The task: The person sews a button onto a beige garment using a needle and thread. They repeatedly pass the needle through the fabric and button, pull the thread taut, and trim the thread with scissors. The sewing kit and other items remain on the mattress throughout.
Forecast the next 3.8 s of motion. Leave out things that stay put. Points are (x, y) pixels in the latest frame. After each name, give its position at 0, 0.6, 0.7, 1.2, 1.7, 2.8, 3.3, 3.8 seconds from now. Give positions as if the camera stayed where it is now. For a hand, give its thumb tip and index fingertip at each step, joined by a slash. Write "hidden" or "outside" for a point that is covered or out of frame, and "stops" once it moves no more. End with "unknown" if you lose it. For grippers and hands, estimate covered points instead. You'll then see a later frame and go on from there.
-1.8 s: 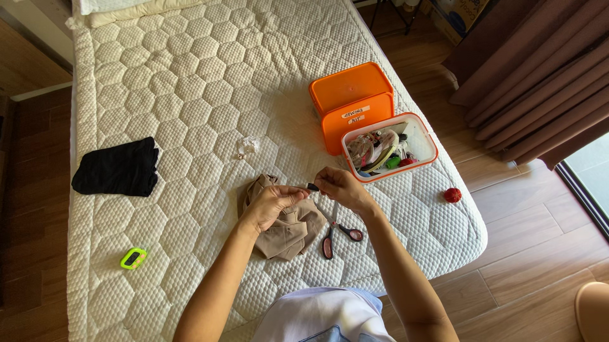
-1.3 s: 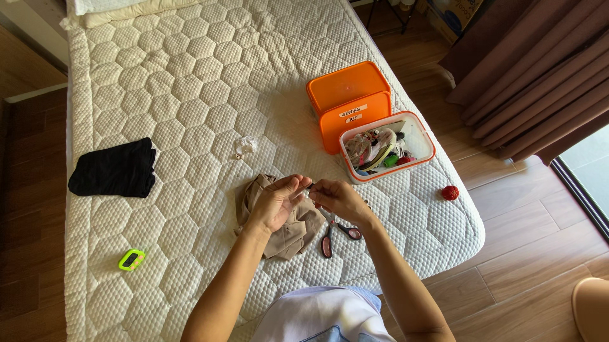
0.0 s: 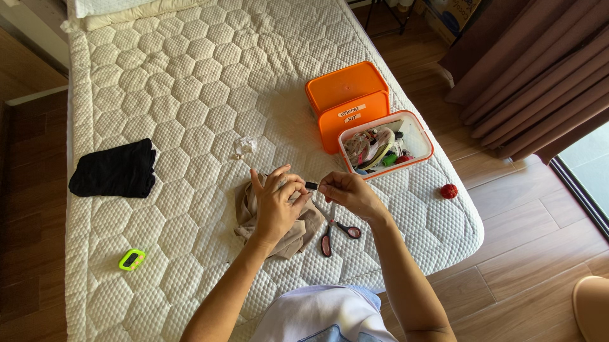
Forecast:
beige garment: (290, 228) (290, 228) (290, 228) (290, 228) (290, 228) (276, 217) (275, 221) (290, 229)
threaded sewing needle: (317, 188) (319, 188) (319, 187) (328, 196) (334, 182) hidden hidden hidden
left hand: (310, 195)/(302, 195) (292, 184)/(285, 180) (289, 186)/(284, 181) (231, 179)/(223, 179) (242, 206)/(235, 202) (261, 233)/(259, 231) (251, 210)/(266, 204) (248, 206)/(253, 193)
right hand: (321, 188)/(319, 192) (326, 189)/(324, 188) (326, 189)/(323, 189) (333, 196)/(334, 197) (339, 169)/(336, 168) (348, 205)/(351, 198) (319, 218)/(309, 223) (340, 207)/(333, 211)

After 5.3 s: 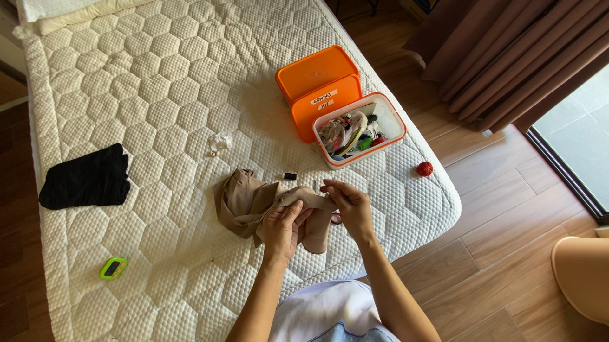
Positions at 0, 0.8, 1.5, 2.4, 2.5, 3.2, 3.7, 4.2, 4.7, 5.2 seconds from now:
beige garment: (266, 204) (287, 184) (293, 174) (283, 176) (280, 177) (277, 182) stops
threaded sewing needle: hidden hidden hidden (319, 171) (316, 172) (312, 179) (310, 180) (322, 186) (314, 201) (308, 198)
small button: (348, 186) (348, 186) (354, 189) (321, 171) (318, 172) (312, 180) (308, 182) stops
left hand: (297, 202)/(300, 193) (297, 183)/(296, 177) (294, 192)/(293, 186) (294, 191)/(295, 186) (295, 189)/(299, 186) (296, 188)/(300, 181) (302, 186)/(305, 179) (303, 184)/(300, 177) stops
right hand: (331, 189)/(326, 183) (376, 181)/(374, 183) (353, 188)/(352, 182) (325, 170)/(322, 171) (320, 173)/(317, 174) (320, 178)/(315, 178) (316, 182)/(312, 179) (332, 188)/(326, 185) (320, 204)/(318, 202) (315, 201)/(313, 197)

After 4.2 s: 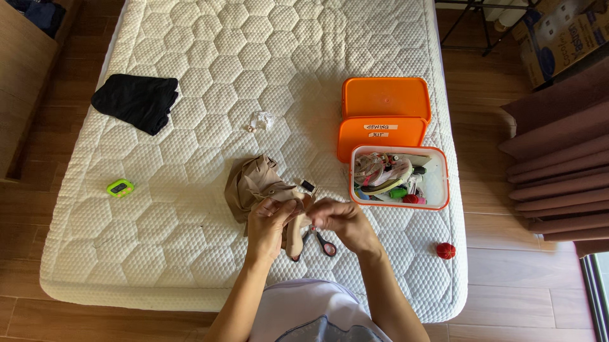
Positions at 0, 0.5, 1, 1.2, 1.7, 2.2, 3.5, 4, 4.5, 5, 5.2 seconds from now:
threaded sewing needle: (308, 216) (299, 221) (296, 215) (297, 214) (300, 213) (302, 211) (308, 208) (309, 203) (302, 205) (291, 208) (301, 205)
left hand: (293, 203)/(295, 194) (291, 202)/(291, 196) (293, 203)/(293, 195) (293, 203)/(293, 195) (295, 203)/(294, 194) (296, 204)/(296, 194) (299, 205)/(300, 195) (302, 206)/(304, 195) (296, 204)/(298, 195) (281, 207)/(283, 201) (272, 212)/(275, 206)
right hand: (316, 222)/(313, 217) (302, 228)/(302, 224) (301, 221)/(301, 216) (301, 220)/(301, 215) (303, 218)/(303, 213) (303, 215)/(304, 211) (313, 211)/(313, 206) (309, 208)/(315, 203) (306, 210)/(304, 204) (294, 206)/(294, 206) (304, 205)/(303, 204)

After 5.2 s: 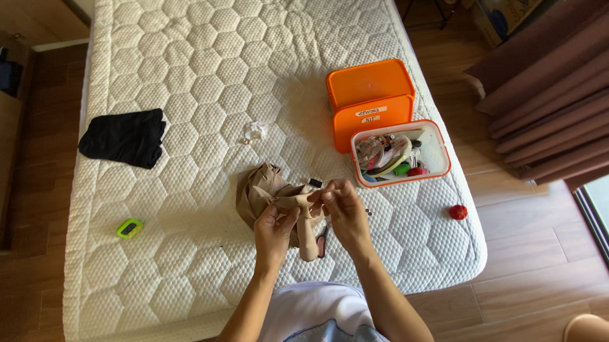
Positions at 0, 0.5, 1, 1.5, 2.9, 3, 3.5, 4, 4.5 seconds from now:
threaded sewing needle: (324, 195) (385, 195) (417, 209) (294, 220) (292, 215) (293, 215) (300, 219) hidden hidden
left hand: (296, 209)/(298, 204) (282, 211)/(284, 207) (278, 211)/(280, 208) (279, 210)/(281, 205) (288, 218)/(290, 207) (288, 218)/(291, 206) (290, 212)/(293, 198) (294, 213)/(298, 198) (299, 220)/(304, 205)
right hand: (327, 193)/(326, 193) (394, 191)/(392, 188) (423, 208)/(422, 205) (296, 226)/(296, 221) (294, 221)/(295, 219) (294, 219)/(298, 214) (296, 226)/(300, 226) (302, 218)/(294, 208) (311, 223)/(303, 221)

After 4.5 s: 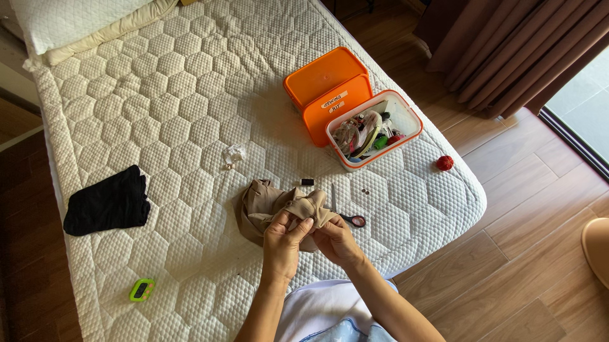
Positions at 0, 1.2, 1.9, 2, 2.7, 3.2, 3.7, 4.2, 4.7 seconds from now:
threaded sewing needle: hidden (335, 225) (376, 218) (383, 222) (408, 215) (307, 243) (294, 238) (304, 219) (309, 222)
small button: hidden (293, 204) (294, 203) (294, 203) (291, 202) (293, 203) (293, 204) (300, 209) (303, 212)
left hand: (310, 219)/(309, 203) (289, 207)/(285, 193) (290, 206)/(289, 196) (290, 206)/(289, 197) (286, 206)/(285, 198) (289, 207)/(287, 198) (289, 208)/(285, 195) (295, 212)/(293, 198) (299, 215)/(295, 199)
right hand: (321, 219)/(313, 220) (341, 223)/(338, 226) (387, 212)/(382, 217) (394, 212)/(389, 219) (412, 207)/(408, 210) (313, 238)/(308, 246) (296, 244)/(295, 238) (302, 221)/(301, 217) (306, 220)/(304, 213)

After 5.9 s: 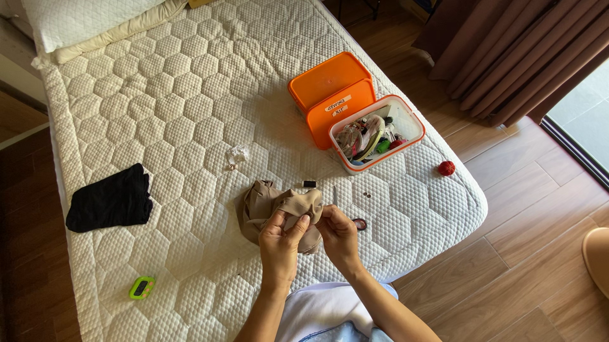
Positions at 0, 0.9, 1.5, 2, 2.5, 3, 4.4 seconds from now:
threaded sewing needle: (321, 217) (318, 216) (304, 216) (303, 217) (337, 199) (394, 181) (429, 180)
right hand: (313, 219)/(310, 214) (320, 220)/(322, 210) (311, 221)/(308, 214) (310, 221)/(308, 216) (332, 202)/(329, 204) (394, 184)/(388, 184) (438, 178)/(429, 177)

